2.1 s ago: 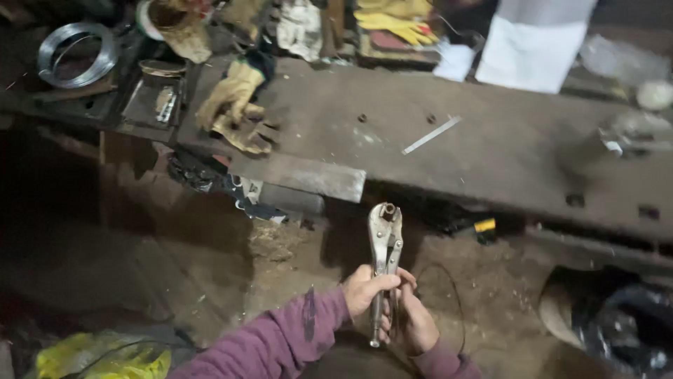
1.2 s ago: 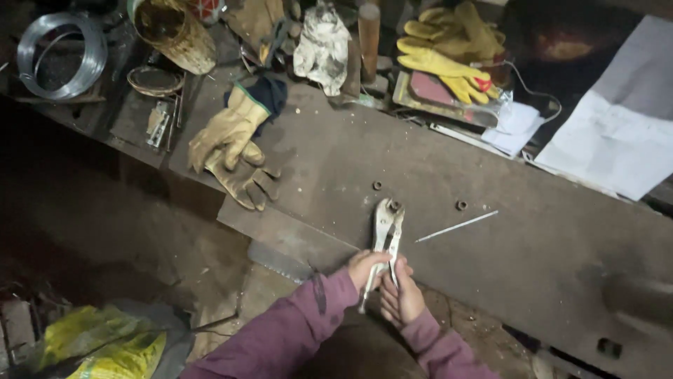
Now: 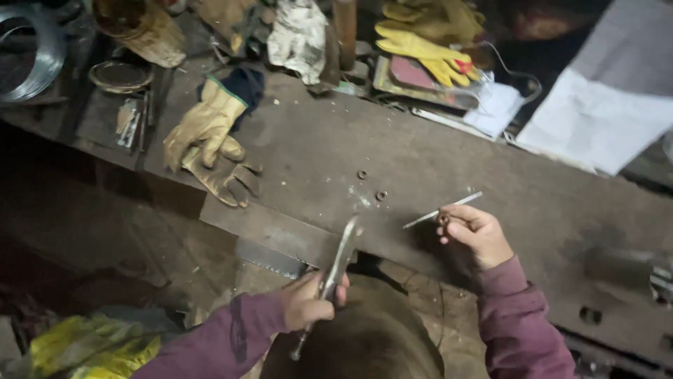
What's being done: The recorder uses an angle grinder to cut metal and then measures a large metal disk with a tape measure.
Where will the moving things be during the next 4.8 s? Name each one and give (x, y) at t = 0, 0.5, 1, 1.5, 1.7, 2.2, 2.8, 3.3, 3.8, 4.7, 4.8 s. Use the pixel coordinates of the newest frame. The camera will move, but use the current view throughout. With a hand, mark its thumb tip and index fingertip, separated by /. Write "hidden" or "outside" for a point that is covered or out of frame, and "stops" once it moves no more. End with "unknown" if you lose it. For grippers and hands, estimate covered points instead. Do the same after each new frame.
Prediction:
silver locking pliers: (336, 272) (382, 234) (392, 224) (394, 225) (394, 222) stops
small metal nut: (443, 220) (449, 235) (448, 241) (447, 245) (447, 240) (444, 237) (442, 239) (442, 239) (440, 239) (438, 244) (438, 244)
left hand: (329, 311)/(343, 289) (354, 236)/(371, 209) (374, 215)/(388, 200) (376, 213)/(386, 202) (379, 210)/(388, 198) (378, 204)/(384, 196) stops
right hand: (448, 226)/(441, 212) (447, 246)/(444, 228) (446, 252)/(443, 236) (446, 253)/(450, 232) (445, 251)/(455, 234) (440, 248)/(451, 232) (439, 248)/(452, 232) (440, 247)/(452, 233) (438, 246)/(433, 240) (435, 252)/(428, 249) (437, 252)/(429, 249)

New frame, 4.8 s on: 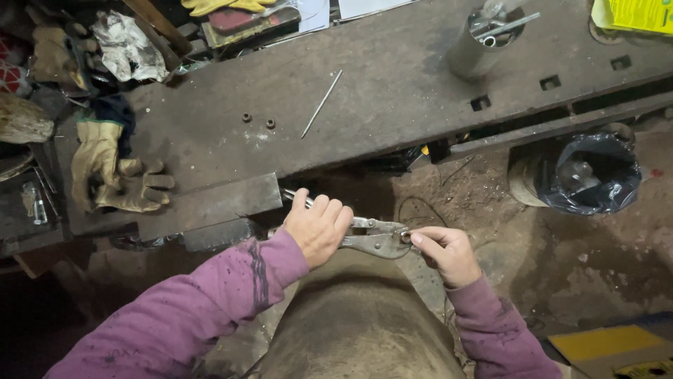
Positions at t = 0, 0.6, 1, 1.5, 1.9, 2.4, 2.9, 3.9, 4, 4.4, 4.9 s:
silver locking pliers: (355, 234) (355, 233) (356, 235) (364, 233) (401, 257) (483, 282) (535, 290) (585, 311) (597, 314) (587, 321) (594, 320)
small metal nut: (405, 237) (402, 232) (401, 238) (411, 230) hidden hidden hidden hidden hidden (642, 326) (650, 320)
left hand: (342, 225)/(344, 215) (333, 232)/(339, 223) (341, 228)/(342, 222) (344, 246)/(350, 227) (390, 282)/(395, 272) (476, 313)/(466, 311) (522, 318)/(514, 318) (582, 341)/(560, 329) (588, 343)/(565, 329) (560, 333)/(558, 307) (572, 340)/(564, 323)
right hand: (417, 239)/(410, 239) (427, 240)/(414, 243) (408, 239)/(404, 243) (374, 275)/(381, 258) (330, 290)/(364, 269) (409, 318)/(429, 318) (441, 314)/(460, 321) (513, 336)/(528, 335) (540, 353)/(552, 347) outside outside

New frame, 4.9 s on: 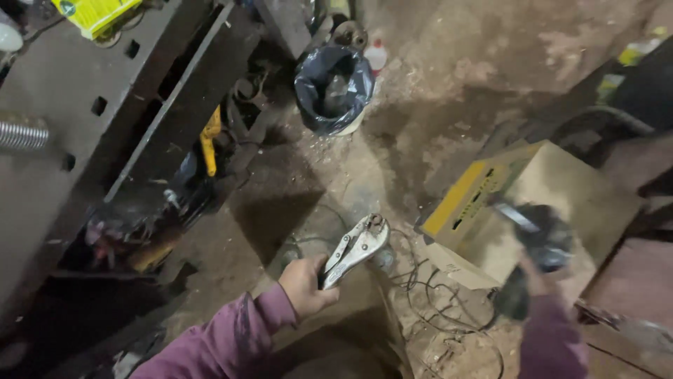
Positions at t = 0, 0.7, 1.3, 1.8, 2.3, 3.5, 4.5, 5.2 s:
silver locking pliers: (346, 255) (299, 237) (291, 261) (291, 240) (294, 251) stops
small metal nut: (376, 221) hidden hidden (331, 242) (329, 250) hidden hidden hidden
dark green angle grinder: (539, 247) (327, 279) (322, 290) (382, 318) (364, 298) (360, 299) (350, 297) (347, 296)
left hand: (337, 290)/(331, 275) (295, 275)/(306, 261) (280, 292)/(280, 271) (268, 245)/(268, 232) (274, 248)/(271, 247) stops
right hand: (534, 241)/(549, 235) (330, 295)/(357, 275) (324, 296)/(358, 284) (376, 340)/(411, 320) (369, 329)/(400, 293) (365, 330)/(395, 292) (357, 329)/(386, 289) (354, 329)/(381, 285)

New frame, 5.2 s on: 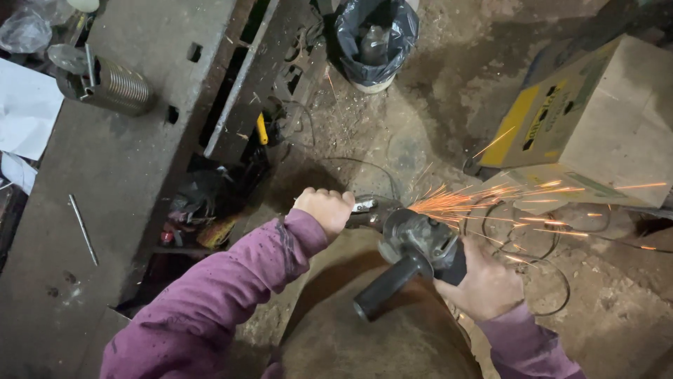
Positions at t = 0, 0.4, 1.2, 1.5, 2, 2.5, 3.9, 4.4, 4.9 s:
silver locking pliers: (360, 211) (357, 212) (355, 211) (355, 210) (358, 210) (356, 209) (359, 214) (375, 214) (375, 213)
dark green angle grinder: (431, 247) (427, 250) (435, 249) (434, 245) (434, 244) (433, 243) (432, 250) (455, 255) (450, 257)
left hand: (341, 210)/(339, 207) (339, 210)/(336, 207) (337, 207)/(333, 204) (338, 208)/(335, 204) (341, 206)/(339, 204) (338, 204)/(336, 203) (343, 206)/(341, 200) (356, 205)/(352, 201) (358, 204)/(356, 200)
right hand: (434, 282)/(462, 235) (433, 282)/(460, 233) (439, 281)/(469, 241) (437, 280)/(466, 239) (436, 276)/(464, 237) (437, 276)/(464, 238) (437, 283)/(475, 243) (455, 290)/(495, 253) (445, 289)/(484, 252)

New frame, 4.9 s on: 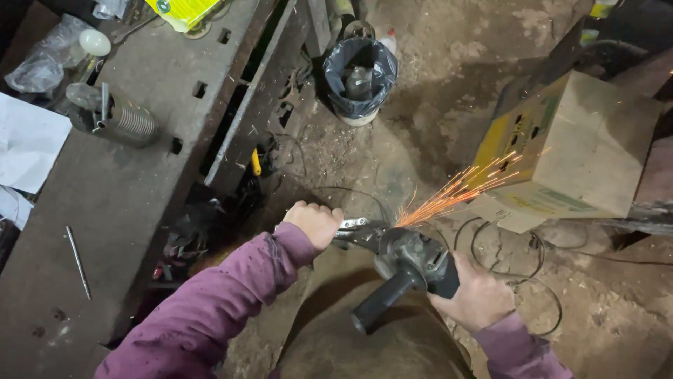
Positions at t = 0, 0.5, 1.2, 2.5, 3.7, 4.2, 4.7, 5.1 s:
silver locking pliers: (348, 232) (348, 230) (347, 226) (346, 215) hidden hidden (379, 244) (391, 205)
small metal nut: hidden hidden hidden (386, 209) hidden hidden hidden (392, 153)
dark green angle grinder: (423, 262) (422, 263) (419, 260) (476, 274) (584, 227) (642, 69) (637, 85) (632, 69)
right hand: (424, 294)/(452, 252) (429, 295)/(453, 253) (425, 294)/(450, 251) (466, 291)/(467, 281) (560, 247)/(600, 245) (612, 101)/(656, 94) (612, 110)/(668, 96) (561, 115)/(606, 90)

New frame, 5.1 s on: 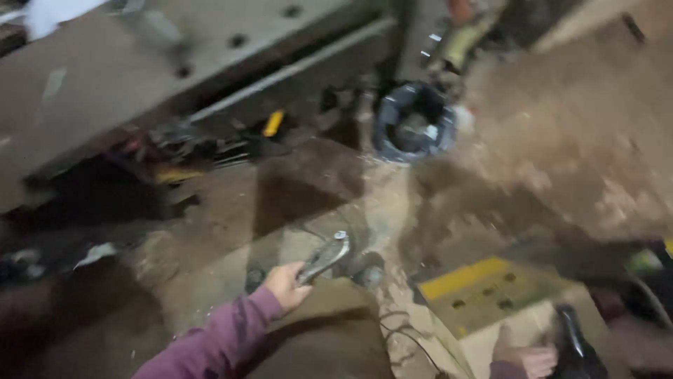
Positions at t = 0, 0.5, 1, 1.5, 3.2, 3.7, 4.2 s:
silver locking pliers: (319, 263) (195, 275) (140, 266) (141, 217) outside outside outside
small metal nut: (341, 236) (125, 257) (47, 235) (64, 188) outside stops
left hand: (311, 287)/(308, 276) (181, 307)/(191, 293) (133, 287)/(159, 289) (154, 216)/(175, 217) outside outside (46, 263)/(32, 260)
right hand: (501, 325)/(545, 342) (209, 334)/(209, 315) (187, 284)/(168, 303) (159, 223)/(160, 257) unknown

